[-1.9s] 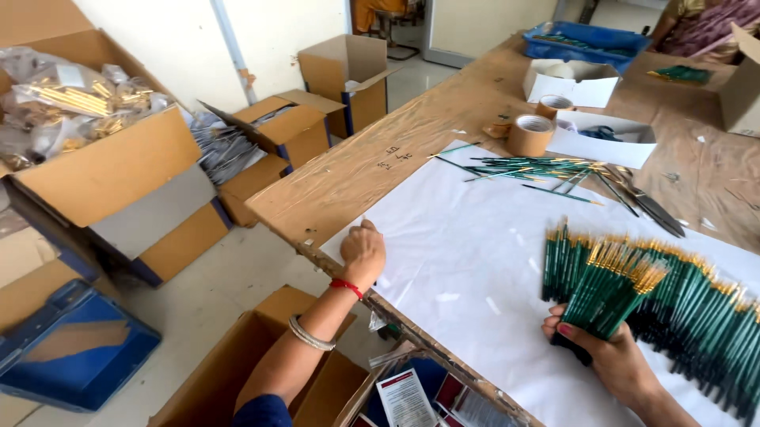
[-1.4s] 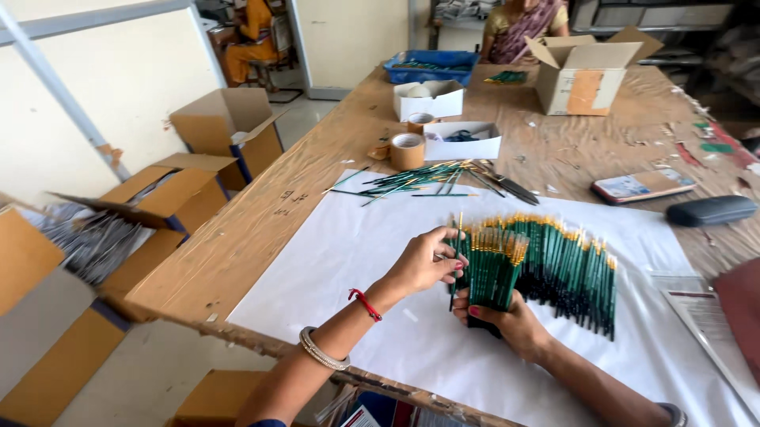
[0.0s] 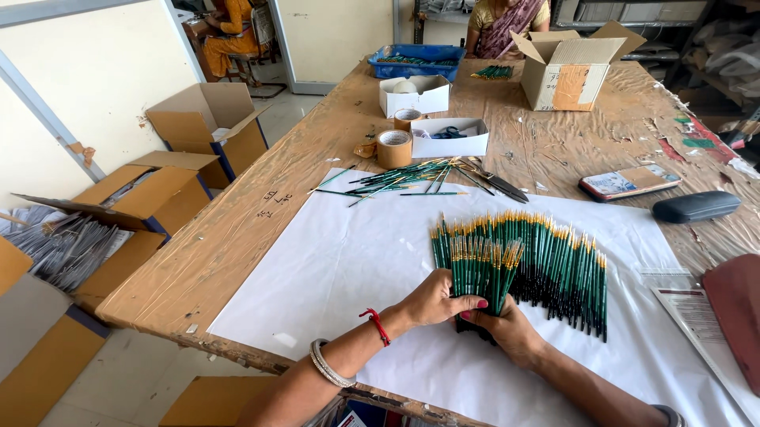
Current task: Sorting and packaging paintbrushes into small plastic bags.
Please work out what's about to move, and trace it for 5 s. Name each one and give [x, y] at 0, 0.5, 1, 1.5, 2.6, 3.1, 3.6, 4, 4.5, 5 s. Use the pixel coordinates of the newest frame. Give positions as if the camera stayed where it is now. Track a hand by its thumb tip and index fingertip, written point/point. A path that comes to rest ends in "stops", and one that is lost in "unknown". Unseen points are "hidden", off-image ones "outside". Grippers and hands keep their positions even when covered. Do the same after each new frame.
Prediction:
left hand: [484, 304]/[487, 300] [488, 308]/[490, 297] [491, 309]/[491, 296] [467, 272]/[465, 272] [418, 201]/[422, 194] [505, 320]/[514, 300] [499, 309]/[513, 296] [498, 310]/[511, 297] [492, 308]/[497, 299] [494, 310]/[496, 303]

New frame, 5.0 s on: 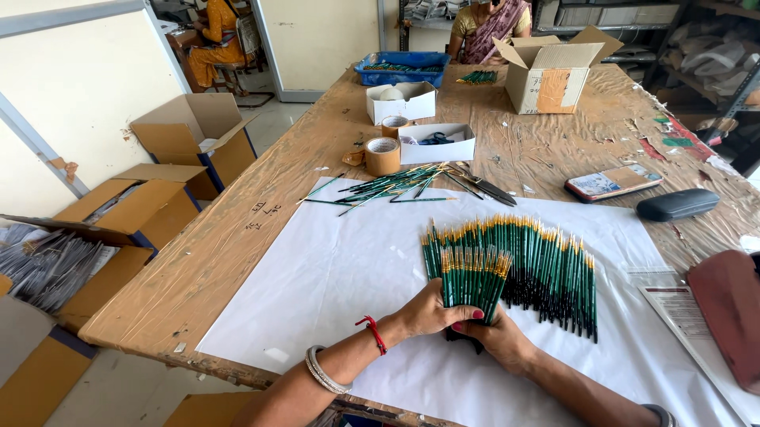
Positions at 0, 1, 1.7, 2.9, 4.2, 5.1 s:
large bunch of green paintbrushes: [473, 291] [473, 290] [476, 291] [447, 328] [470, 290] [466, 291]
left hand: [479, 314]/[482, 307] [479, 314]/[484, 307] [481, 314]/[485, 310] [395, 221]/[399, 220] [484, 313]/[495, 299] [482, 313]/[492, 301]
right hand: [457, 325]/[450, 316] [459, 324]/[454, 315] [460, 326]/[454, 318] [453, 344]/[442, 333] [458, 322]/[452, 313] [454, 330]/[450, 325]

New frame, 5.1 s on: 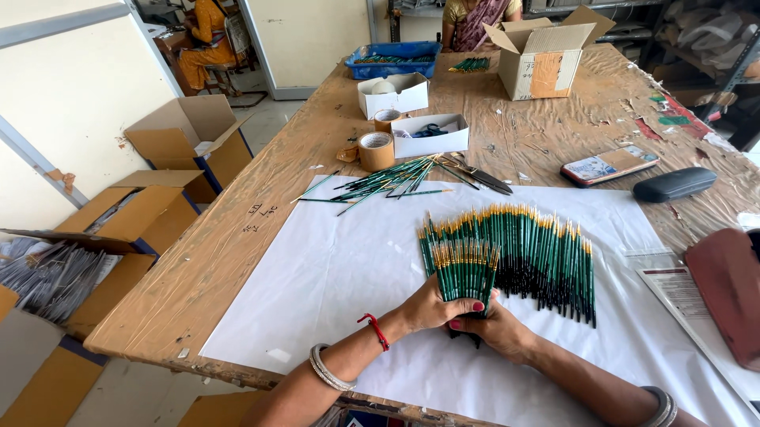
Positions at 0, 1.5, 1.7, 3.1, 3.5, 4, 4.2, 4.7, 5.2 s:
large bunch of green paintbrushes: [465, 283] [447, 357] [446, 391] hidden [485, 276] [476, 281] stops
single green paintbrush: hidden [368, 222] [394, 263] hidden hidden hidden hidden hidden hidden
left hand: [482, 306]/[492, 293] [363, 194]/[371, 193] [390, 246]/[392, 245] [509, 301]/[512, 376] [473, 268]/[505, 279] [487, 307]/[493, 295] stops
right hand: [455, 324]/[451, 318] [446, 356]/[433, 341] [445, 382]/[430, 364] [440, 419]/[432, 419] [474, 305]/[469, 304] [470, 315]/[463, 309] stops

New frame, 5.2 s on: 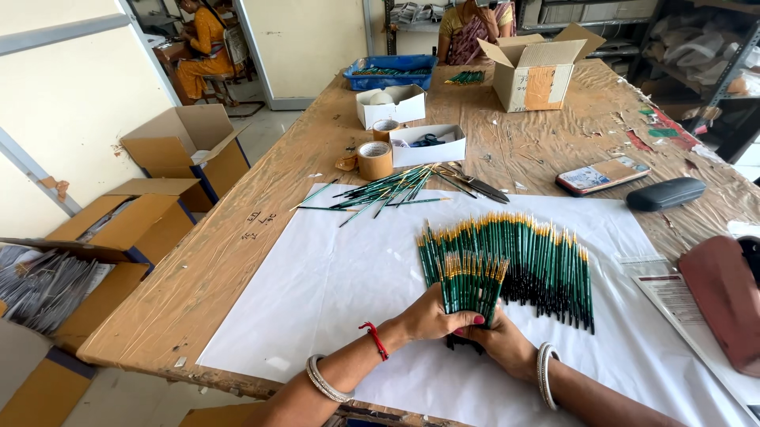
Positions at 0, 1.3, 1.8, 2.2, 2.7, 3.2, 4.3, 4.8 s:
large bunch of green paintbrushes: [470, 297] [469, 295] [468, 295] [471, 298] [480, 287] [484, 286] stops
left hand: [482, 320]/[489, 309] [482, 323]/[492, 306] [478, 319]/[498, 308] [481, 322]/[497, 308] [459, 269]/[458, 268] [440, 253]/[449, 258] [447, 255]/[452, 264] [471, 272]/[469, 279]
right hand: [461, 330]/[456, 323] [458, 336]/[454, 323] [459, 335]/[454, 334] [460, 335]/[454, 335] [457, 315]/[452, 305] [461, 315]/[453, 305] [461, 318]/[446, 304] [462, 319]/[448, 299]

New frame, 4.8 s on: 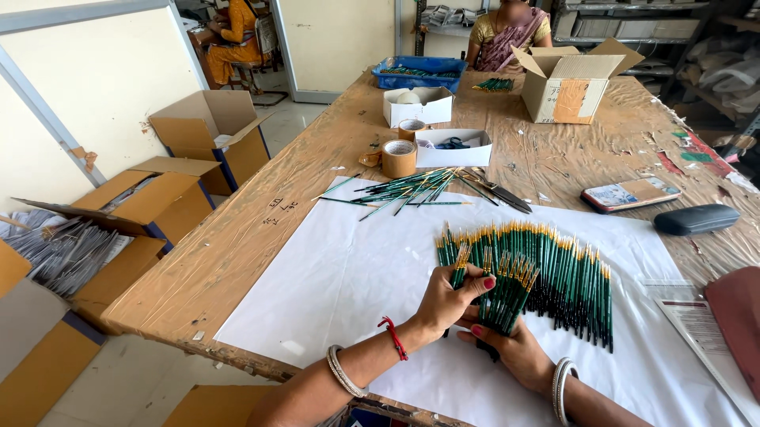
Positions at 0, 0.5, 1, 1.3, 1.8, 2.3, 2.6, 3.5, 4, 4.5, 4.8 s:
large bunch of green paintbrushes: [503, 301] [504, 306] [508, 307] [517, 305] [592, 236] [597, 286] [617, 262] [489, 297] stops
small bunch of green paintbrushes: [456, 285] [461, 286] [466, 290] [445, 275] [375, 253] [299, 259] [300, 259] [307, 261] stops
left hand: [492, 281]/[489, 287] [494, 283]/[489, 283] [503, 294]/[502, 291] [477, 265]/[469, 284] [396, 261]/[375, 256] [314, 262]/[301, 248] [314, 258]/[301, 246] [504, 320]/[508, 314] [505, 324]/[509, 317] [506, 326]/[518, 310] [505, 326]/[516, 312]
right hand: [477, 326]/[463, 306] [476, 330]/[462, 314] [479, 334]/[463, 317] [484, 318]/[468, 308] [575, 241]/[568, 259] [584, 279]/[614, 292] [600, 262]/[610, 276] [477, 330]/[474, 319] [476, 333]/[474, 320] [478, 337]/[470, 335] [475, 336]/[475, 318]

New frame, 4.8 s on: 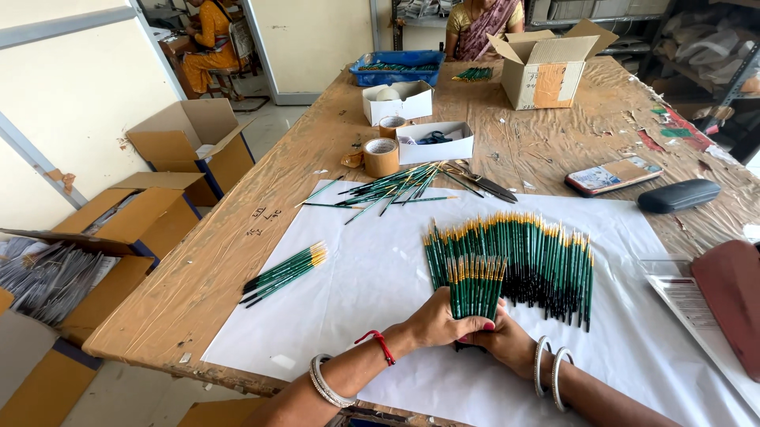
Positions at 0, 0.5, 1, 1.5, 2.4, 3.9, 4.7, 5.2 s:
large bunch of green paintbrushes: [474, 298] [475, 298] [482, 295] [482, 295] [486, 291] [492, 296] [495, 299] [494, 305]
small bunch of green paintbrushes: hidden hidden hidden [440, 284] [399, 247] [446, 279] [450, 278] [454, 281]
left hand: [489, 325]/[498, 310] [487, 317]/[493, 300] [467, 275]/[460, 270] [474, 279]/[466, 276] [437, 238]/[443, 241] [480, 279]/[481, 279] [478, 273]/[476, 283] [476, 269]/[483, 272]
right hand: [463, 335]/[462, 316] [461, 335]/[456, 328] [462, 329]/[454, 317] [464, 328]/[453, 317] [462, 325]/[450, 311] [470, 321]/[455, 306] [473, 327]/[458, 309] [469, 331]/[453, 304]

